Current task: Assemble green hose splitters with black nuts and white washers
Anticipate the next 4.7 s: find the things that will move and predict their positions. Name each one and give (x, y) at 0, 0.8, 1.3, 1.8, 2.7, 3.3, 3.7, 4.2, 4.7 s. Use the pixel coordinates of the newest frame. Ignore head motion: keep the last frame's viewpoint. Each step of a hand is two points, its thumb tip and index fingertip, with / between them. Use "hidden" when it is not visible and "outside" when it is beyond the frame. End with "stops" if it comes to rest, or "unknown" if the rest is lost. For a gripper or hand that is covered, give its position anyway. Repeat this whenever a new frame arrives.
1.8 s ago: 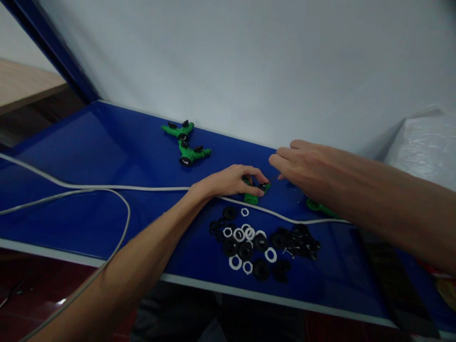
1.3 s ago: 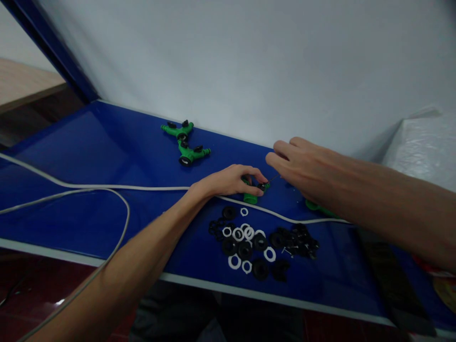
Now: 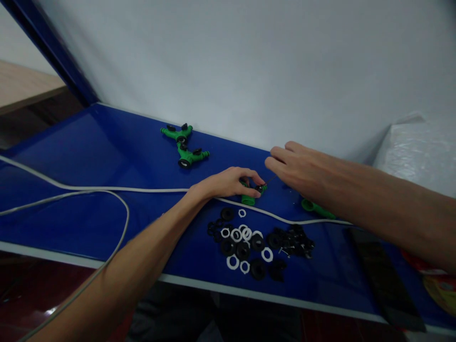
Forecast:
right hand: (286, 173)/(272, 177) (286, 171)/(286, 178) (283, 175)/(262, 176) (284, 173)/(276, 177) (277, 179)/(272, 180) (281, 172)/(277, 177) (275, 175)/(275, 176) (284, 174)/(278, 176) (281, 171)/(276, 180)

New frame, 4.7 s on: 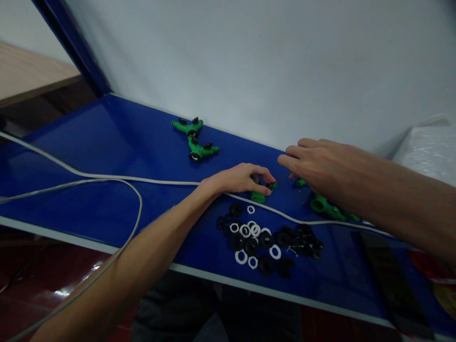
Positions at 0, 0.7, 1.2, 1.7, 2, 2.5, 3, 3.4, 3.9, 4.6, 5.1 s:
green Y-shaped hose splitter: (260, 190) (260, 189) (259, 189) (262, 190) (263, 189) (262, 188) (262, 189) (261, 190) (260, 188) (271, 172) (280, 156)
red and blue handled screwdriver: hidden hidden (328, 198) (339, 255) (337, 254) (348, 260) stops
small black valve knob: hidden hidden hidden hidden hidden hidden hidden (303, 233) (289, 174) (311, 176) (319, 167)
left hand: (271, 195)/(275, 186) (271, 195)/(275, 186) (271, 195)/(275, 185) (274, 194)/(275, 185) (275, 194)/(275, 185) (274, 193)/(272, 184) (277, 197)/(267, 184) (278, 198)/(271, 182) (260, 191)/(258, 182) (270, 177)/(266, 166) (279, 160)/(274, 153)
right hand: (295, 168)/(288, 177) (292, 172)/(291, 181) (330, 209)/(326, 207) (334, 255)/(335, 250) (336, 262)/(335, 252) (302, 255)/(300, 244) (299, 252)/(294, 244) (308, 239)/(304, 234) (292, 175)/(292, 173) (317, 175)/(308, 173) (330, 167)/(317, 170)

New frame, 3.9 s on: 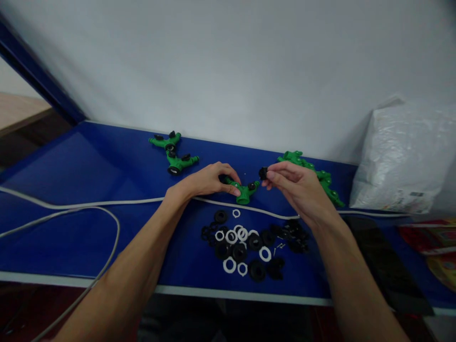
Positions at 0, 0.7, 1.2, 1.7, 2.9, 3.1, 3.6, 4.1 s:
green Y-shaped hose splitter: (243, 191) (249, 174) (254, 158) (259, 162) (254, 165) (255, 167) stops
small black valve knob: (263, 174) (280, 173) (285, 163) (267, 168) (263, 170) stops
left hand: (242, 195)/(241, 186) (248, 179)/(244, 169) (252, 162)/(248, 155) (259, 166)/(256, 159) (255, 173)/(258, 169) (256, 174)/(259, 170) (256, 176)/(258, 175) (254, 174)/(262, 172)
right hand: (265, 174)/(267, 172) (284, 171)/(279, 170) (293, 162)/(285, 166) (271, 165)/(268, 171) (264, 173)/(266, 177) (264, 174)/(266, 172) (263, 174)/(263, 177) (257, 176)/(262, 176)

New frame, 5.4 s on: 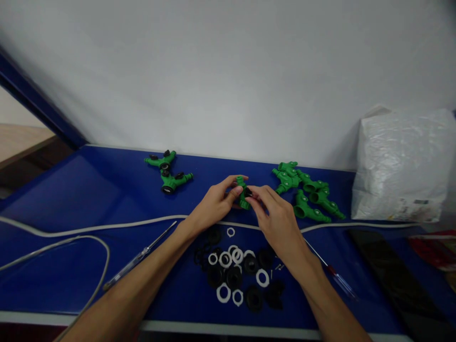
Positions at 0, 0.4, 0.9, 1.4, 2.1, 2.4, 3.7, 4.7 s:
green Y-shaped hose splitter: (242, 192) (241, 202) (242, 202) (245, 205) (243, 208) (244, 209) stops
red and blue handled screwdriver: (331, 270) (330, 260) (329, 251) (328, 243) (262, 209) (261, 207) (249, 198) (237, 201)
small black valve knob: (247, 193) (243, 196) (242, 195) (243, 199) stops
left hand: (246, 188)/(250, 181) (246, 189)/(244, 184) (240, 190)/(243, 185) (244, 210)/(247, 196) (242, 207)/(251, 202) (243, 207)/(250, 202) (243, 208)/(250, 201) (242, 211)/(250, 200)
right hand: (249, 198)/(241, 191) (261, 199)/(257, 191) unknown

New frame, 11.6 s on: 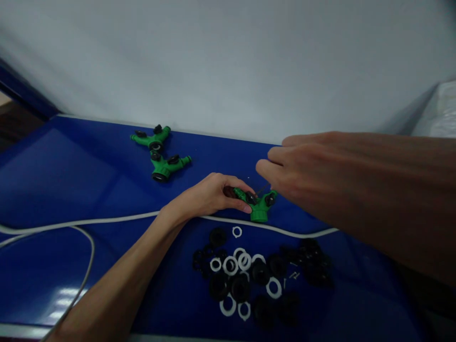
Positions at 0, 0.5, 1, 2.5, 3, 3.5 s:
green Y-shaped hose splitter: (259, 207) (259, 208) (255, 200) (246, 173) (245, 171) (242, 173)
red and blue handled screwdriver: hidden hidden hidden (286, 216) (277, 214) (277, 207)
small black valve knob: (253, 199) (253, 198) (249, 193) (249, 186) stops
left hand: (253, 211)/(255, 200) (253, 212)/(254, 201) (252, 207)/(255, 192) (256, 169)/(260, 164) (256, 171)/(264, 162) (251, 167)/(263, 165)

